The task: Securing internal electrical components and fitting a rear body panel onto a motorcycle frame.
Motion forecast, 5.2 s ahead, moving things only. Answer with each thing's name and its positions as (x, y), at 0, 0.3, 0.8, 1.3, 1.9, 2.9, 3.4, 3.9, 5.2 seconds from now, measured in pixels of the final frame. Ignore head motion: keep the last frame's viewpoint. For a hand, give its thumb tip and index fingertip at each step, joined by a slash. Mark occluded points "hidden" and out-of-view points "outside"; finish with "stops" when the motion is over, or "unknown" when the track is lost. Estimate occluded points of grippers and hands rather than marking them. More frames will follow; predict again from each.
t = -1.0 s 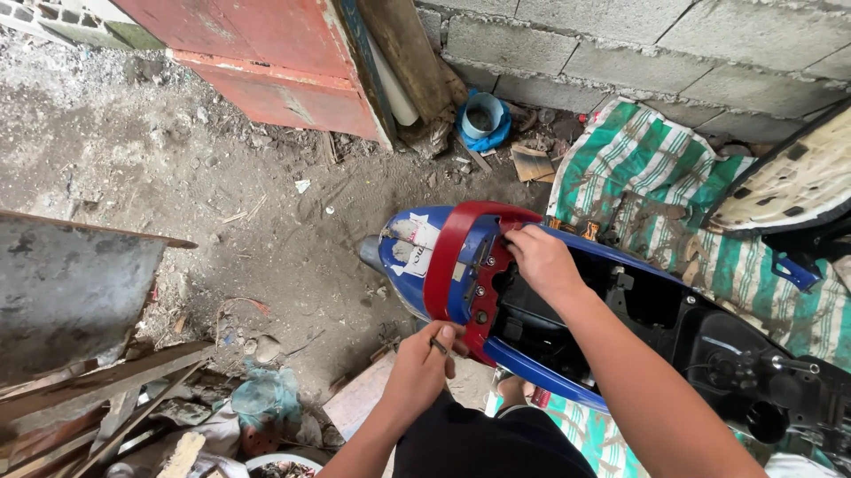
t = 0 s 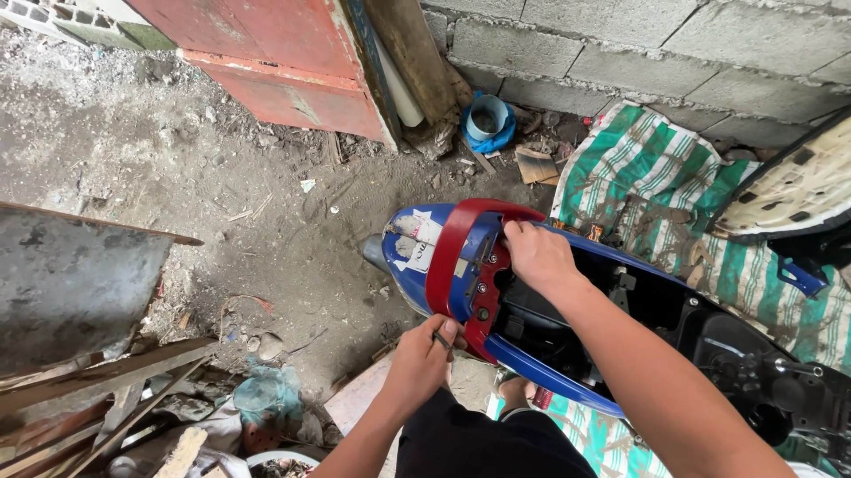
small dark metal hex key: (441, 340) (438, 332) (437, 327) (437, 328) (436, 330) (433, 335) (436, 338) (438, 338) (434, 324)
left hand: (451, 318)/(464, 336) (452, 314)/(441, 332) (455, 310)/(438, 327) (457, 310)/(442, 323) (454, 312)/(444, 324) (450, 317)/(442, 329) (454, 323)/(441, 335) (456, 327)/(441, 338) (453, 318)/(436, 326)
right hand: (505, 238)/(513, 233) (510, 239)/(517, 241) (508, 234)/(519, 241) (505, 234)/(517, 237) (508, 235)/(519, 241) (506, 235)/(515, 240) (487, 317)/(493, 309) (490, 321)/(492, 318) (477, 306)/(485, 317)

